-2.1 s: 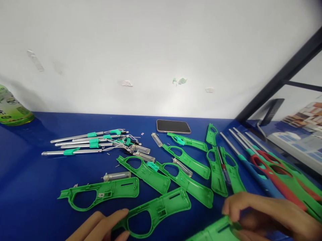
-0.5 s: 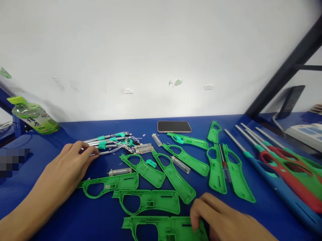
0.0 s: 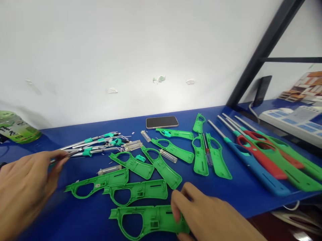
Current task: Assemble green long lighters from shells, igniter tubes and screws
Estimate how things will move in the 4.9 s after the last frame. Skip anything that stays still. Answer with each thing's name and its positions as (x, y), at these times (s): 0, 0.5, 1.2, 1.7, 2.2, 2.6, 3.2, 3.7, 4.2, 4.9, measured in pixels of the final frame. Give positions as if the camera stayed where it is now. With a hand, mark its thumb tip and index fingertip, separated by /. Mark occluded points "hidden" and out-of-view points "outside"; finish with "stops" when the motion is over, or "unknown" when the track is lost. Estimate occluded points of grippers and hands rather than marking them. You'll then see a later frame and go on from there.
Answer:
green lighter shell half: (151, 221) (151, 213) (151, 215) stops
metal igniter tube with teal collar and wires: (88, 141) (88, 141) (88, 141) (88, 141) (88, 141) (88, 141) (88, 141) (79, 143) (68, 145) (30, 183)
metal igniter tube with teal collar and wires: (68, 156) (78, 152) (80, 163) (79, 160) (62, 177) (75, 165) (89, 160) stops
left hand: (68, 163)/(67, 156) (62, 167)/(72, 155) (79, 168)/(93, 162) (98, 150)/(102, 158) (96, 153)/(107, 149) (109, 147)/(105, 150) (106, 138)/(105, 132) (107, 138)/(103, 135) (88, 131)/(83, 142) (16, 186)/(31, 186)
right hand: (202, 226)/(181, 219) (186, 226)/(175, 215) (187, 235)/(178, 224) (179, 236)/(175, 222) (179, 236)/(176, 224) (179, 236)/(175, 221) (178, 234)/(175, 222) (176, 234)/(175, 221) (178, 229)/(175, 217) (114, 167)/(116, 170)

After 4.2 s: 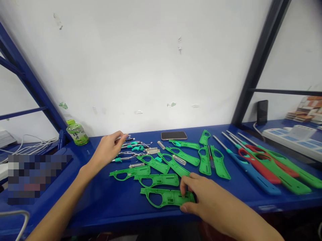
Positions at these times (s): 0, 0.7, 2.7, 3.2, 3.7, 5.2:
metal igniter tube with teal collar and wires: (110, 147) (87, 166) (89, 181) (95, 196) (99, 202) (98, 203)
left hand: (128, 135)/(123, 143) (101, 159)/(101, 163) unknown
right hand: (187, 209)/(184, 199) (142, 160)/(142, 164) (134, 157)/(136, 159) (122, 192)/(116, 183) (122, 194)/(116, 192) (124, 193)/(116, 200)

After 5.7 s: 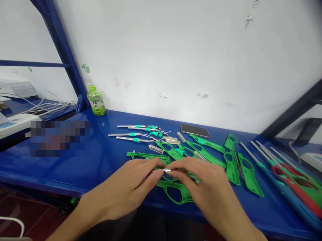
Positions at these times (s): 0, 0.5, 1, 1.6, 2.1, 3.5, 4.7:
left hand: (163, 171)/(167, 175) (159, 173)/(165, 170) (157, 176)/(165, 175) (153, 180)/(161, 184) (151, 181)/(159, 189) (149, 179)/(155, 189) (168, 158)/(171, 157)
right hand: (171, 170)/(166, 173) (174, 179)/(169, 162) (176, 177)/(169, 181) (174, 182)/(167, 187) (171, 183)/(166, 188) (192, 206)/(196, 198) (191, 201)/(193, 203)

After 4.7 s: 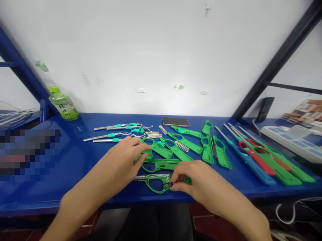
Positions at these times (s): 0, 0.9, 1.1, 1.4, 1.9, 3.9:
metal igniter tube with teal collar and wires: (123, 179) (126, 180) (128, 179) (126, 181) (121, 197) (122, 212)
small teal plastic trigger: (160, 143) (158, 138) (155, 145) (138, 158) (137, 161) hidden
left hand: (146, 154)/(151, 151) (159, 140)/(161, 139) (153, 145)/(154, 144) (141, 159)/(145, 149) (132, 161)/(143, 155) unknown
right hand: (172, 188)/(173, 190) (172, 182)/(173, 189) (172, 182)/(173, 189) (168, 186)/(168, 190) (167, 184)/(166, 183) (169, 180)/(166, 179)

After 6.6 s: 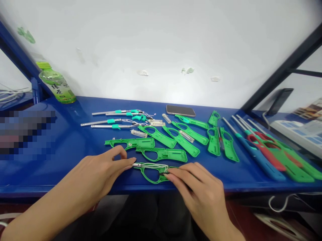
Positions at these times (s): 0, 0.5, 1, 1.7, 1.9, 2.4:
small teal plastic trigger: hidden hidden (129, 169) (136, 167) (144, 167) (156, 174)
left hand: (120, 164)/(136, 163) (126, 163)/(137, 163) (125, 174)/(141, 156) (130, 165)/(152, 146) (143, 168)/(153, 156) (142, 172)/(155, 175)

